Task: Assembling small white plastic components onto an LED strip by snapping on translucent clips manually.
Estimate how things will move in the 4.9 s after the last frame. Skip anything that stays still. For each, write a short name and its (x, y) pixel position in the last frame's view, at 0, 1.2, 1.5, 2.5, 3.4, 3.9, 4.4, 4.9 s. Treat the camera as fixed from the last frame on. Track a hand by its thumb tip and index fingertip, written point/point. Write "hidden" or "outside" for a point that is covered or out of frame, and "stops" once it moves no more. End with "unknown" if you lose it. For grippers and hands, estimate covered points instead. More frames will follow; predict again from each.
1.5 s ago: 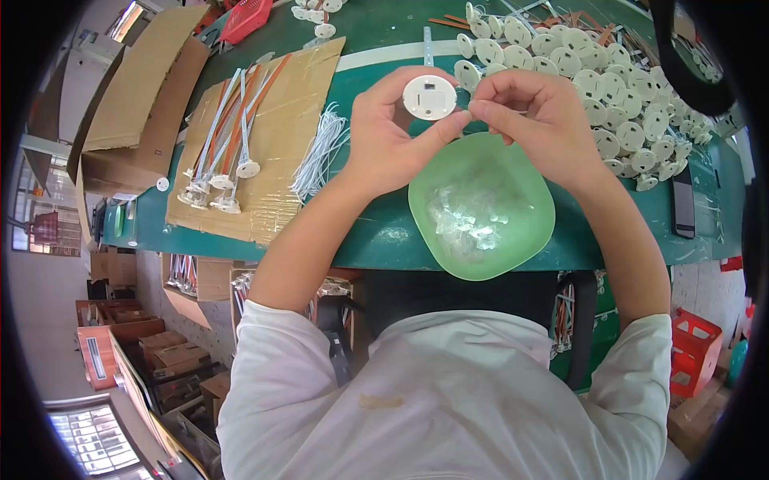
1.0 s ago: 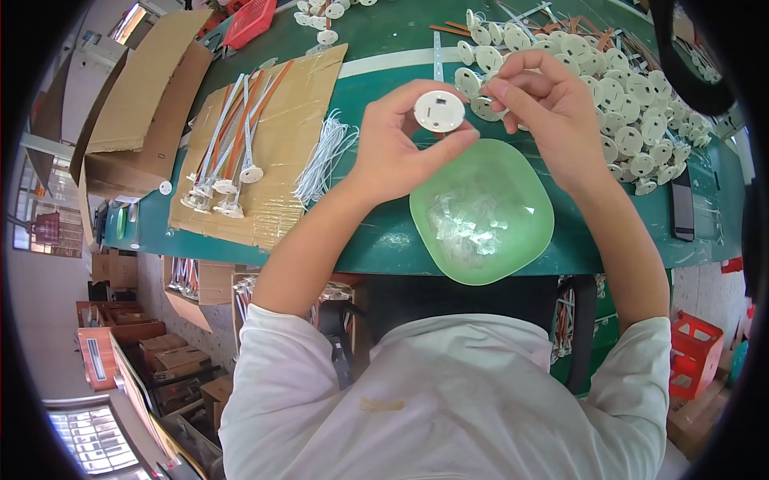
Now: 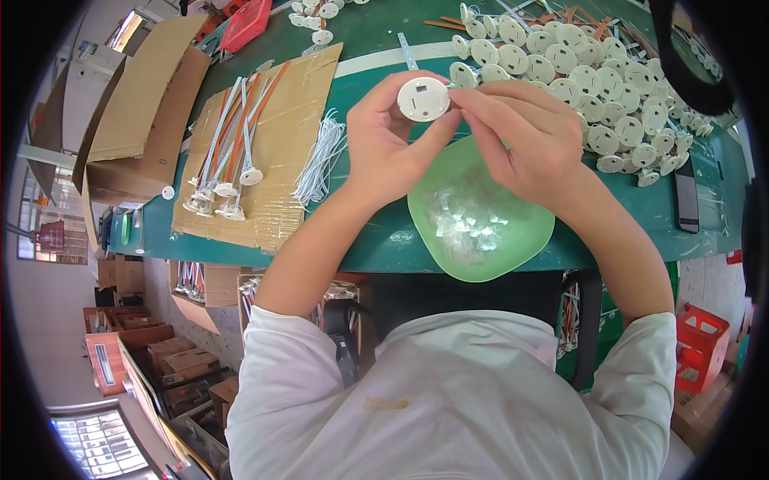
LED strip with round white base: (423, 98) (443, 88) (437, 92) (241, 101) hidden hidden hidden hidden
LED strip with round white base: hidden hidden hidden hidden hidden (568, 40) (463, 73) (473, 88)
small translucent clip: (449, 89) (465, 106) (460, 108) hidden hidden hidden hidden hidden
left hand: (458, 117)/(443, 83) (444, 117)/(437, 47) (454, 130)/(433, 57) (251, 116)/(249, 95) (375, 65)/(373, 47) (572, 45)/(571, 33) (457, 90)/(471, 46) (452, 102)/(456, 73)
right hand: (477, 109)/(462, 94) (484, 104)/(485, 96) (481, 111)/(482, 101) (481, 92)/(480, 74) (470, 109)/(477, 106) (459, 125)/(466, 122) (492, 88)/(512, 67) (491, 93)/(487, 71)

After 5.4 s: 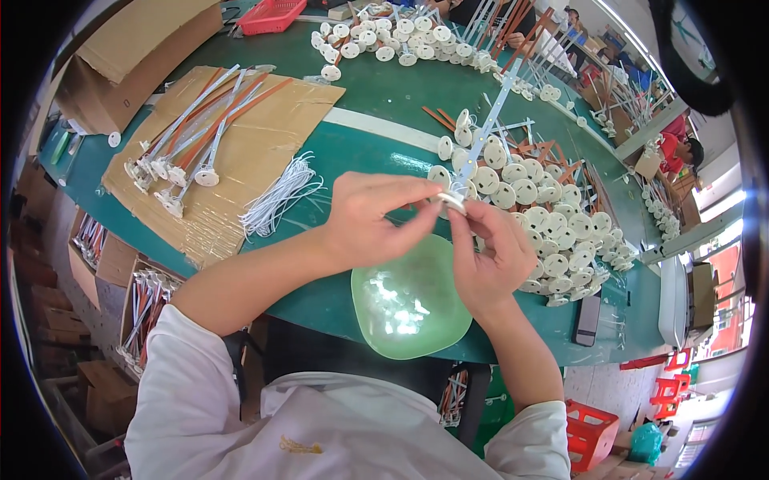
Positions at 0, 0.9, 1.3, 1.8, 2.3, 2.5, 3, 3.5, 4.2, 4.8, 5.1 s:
LED strip with round white base: (453, 199) (444, 204) (434, 212) (402, 199) (410, 224) (418, 224) (419, 217) (441, 216) (462, 203) stops
small translucent clip: hidden hidden hidden hidden hidden hidden (396, 279) (436, 211) (445, 199) stops
left hand: (429, 205)/(438, 187) (423, 212)/(435, 192) (445, 221)/(450, 142) (437, 186)/(442, 138) (448, 218)/(474, 151) (446, 221)/(464, 176) (438, 214)/(450, 207) (439, 222)/(468, 173) (436, 195)/(464, 159) (436, 210)/(463, 167) (435, 208)/(463, 164)
right hand: (454, 213)/(467, 202) (452, 218)/(463, 207) (452, 221)/(462, 203) (433, 223)/(433, 211) (399, 300)/(387, 268) (402, 322)/(391, 306) (410, 278)/(403, 272) (446, 219)/(450, 211) (455, 212)/(453, 198) (455, 212)/(454, 205) (450, 208)/(451, 197)

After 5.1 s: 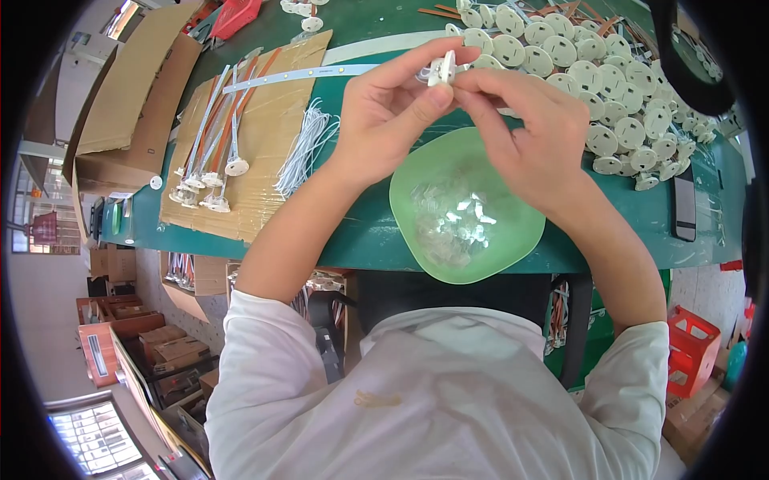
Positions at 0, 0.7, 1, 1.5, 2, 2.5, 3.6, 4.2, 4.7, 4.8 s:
LED strip with round white base: (442, 70) (415, 45) (201, 124) (216, 180) (231, 178) stops
LED strip with round white base: hidden hidden hidden hidden hidden (529, 21) (451, 95) (412, 76) (430, 82) (430, 84)
left hand: (446, 96)/(459, 37) (429, 63)/(434, 31) (222, 139)/(223, 106) (229, 172)/(220, 139) (507, 17)/(501, 2) (518, 26)/(520, 13) (441, 108)/(450, 77) (424, 84)/(426, 58) (442, 93)/(444, 70) (442, 94)/(444, 71)
right hand: (470, 92)/(463, 78) (468, 80)/(468, 62) (479, 55)/(479, 31) (462, 81)/(465, 63) (443, 130)/(445, 123) (440, 141)/(442, 136) (471, 99)/(468, 86) (476, 112)/(463, 98) (483, 174)/(472, 163) (480, 172)/(472, 161)

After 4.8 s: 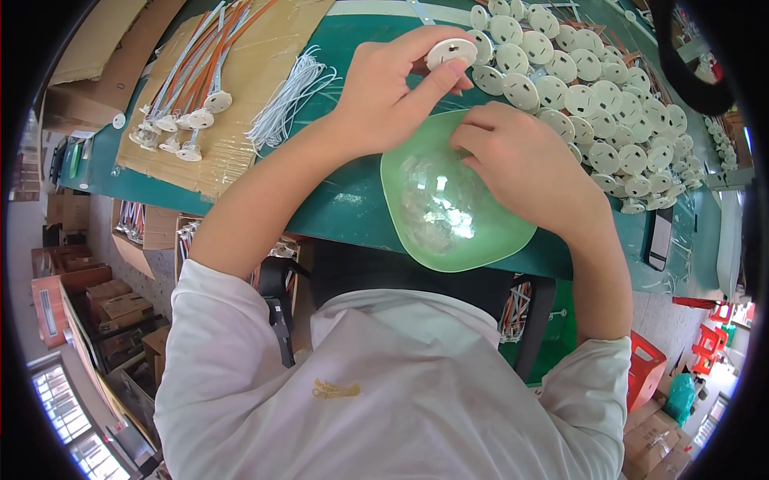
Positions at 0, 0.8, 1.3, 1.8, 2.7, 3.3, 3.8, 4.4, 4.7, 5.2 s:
LED strip with round white base: (452, 55) (452, 52) (455, 68) (444, 62) (473, 38) (476, 55) (470, 46) (158, 83) (204, 118) (204, 118)
small translucent clip: hidden (448, 139) (487, 69) (473, 72) (502, 62) (479, 77) hidden hidden hidden hidden
left hand: (463, 69)/(469, 47) (464, 78)/(480, 47) (463, 81)/(472, 54) (461, 75)/(464, 55) (451, 54)/(472, 5) (453, 82)/(466, 22) (455, 74)/(462, 22) (176, 84)/(173, 76) (192, 122)/(196, 104) (494, 7)/outside
right hand: (477, 158)/(471, 145) (465, 142)/(460, 137) (504, 75)/(497, 64) (482, 84)/(478, 72) (512, 72)/(511, 61) (497, 87)/(499, 77) (476, 80)/(481, 68) (485, 85)/(488, 61) (463, 101)/(469, 82) (448, 116)/(460, 98)

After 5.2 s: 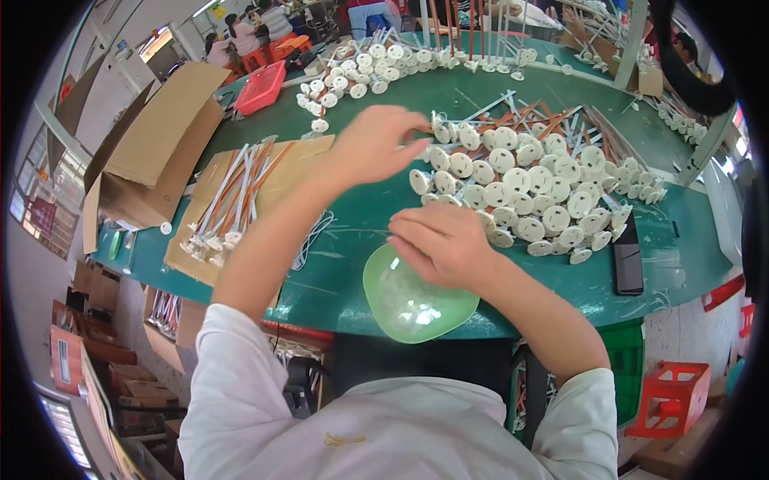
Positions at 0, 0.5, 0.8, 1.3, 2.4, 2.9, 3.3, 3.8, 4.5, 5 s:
LED strip with round white base: hidden (500, 139) (428, 162) (410, 205) (389, 174) (405, 189) stops
small translucent clip: hidden hidden hidden hidden hidden hidden hidden (402, 264) (400, 235) (414, 201)
left hand: (424, 144)/(426, 127) (498, 143)/(506, 130) (423, 177)/(424, 157) (411, 215)/(408, 195) (395, 186)/(392, 154) (409, 201)/(410, 176) (410, 203)/(413, 179) (407, 200)/(409, 175) (389, 191)/(403, 167) (395, 201)/(402, 167)
right hand: (397, 238)/(398, 226) (397, 238)/(401, 229) (431, 196)/(443, 191) (425, 212)/(420, 198) (410, 257)/(397, 247) (408, 269)/(404, 259) (414, 292)/(403, 283) (414, 262)/(403, 253) (409, 238)/(407, 235) (425, 204)/(425, 196)

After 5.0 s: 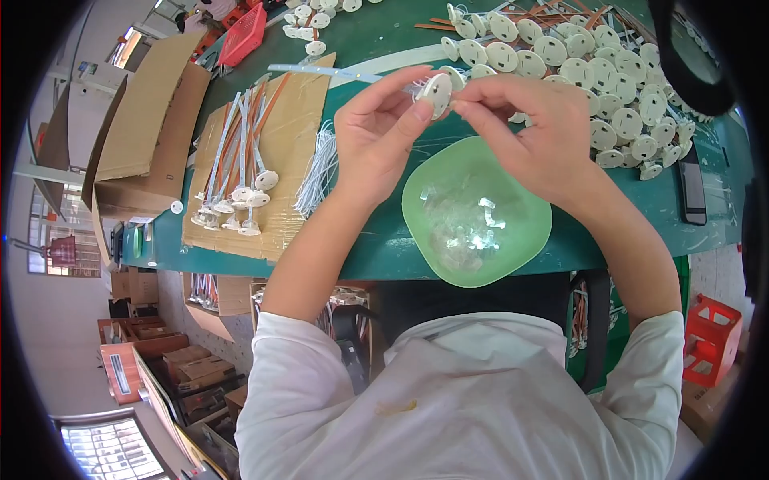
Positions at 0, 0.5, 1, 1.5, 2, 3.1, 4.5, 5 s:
LED strip with round white base: (435, 96) (437, 97) (440, 106) (440, 102) (439, 105) (453, 105) (203, 190) hidden
small translucent clip: (452, 103) (444, 113) (446, 119) (444, 118) (452, 115) hidden hidden hidden
left hand: (427, 106)/(426, 63) (437, 115)/(433, 72) (427, 124)/(437, 81) (430, 122)/(434, 80) (435, 134)/(431, 85) (453, 123)/(455, 90) (203, 195)/(207, 179) (263, 134)/(264, 113)
right hand: (467, 107)/(466, 96) (459, 123)/(455, 113) (458, 129)/(455, 119) (457, 125)/(452, 113) (461, 120)/(458, 109) (467, 120)/(466, 116) (456, 132)/(453, 129) (445, 152)/(443, 143)

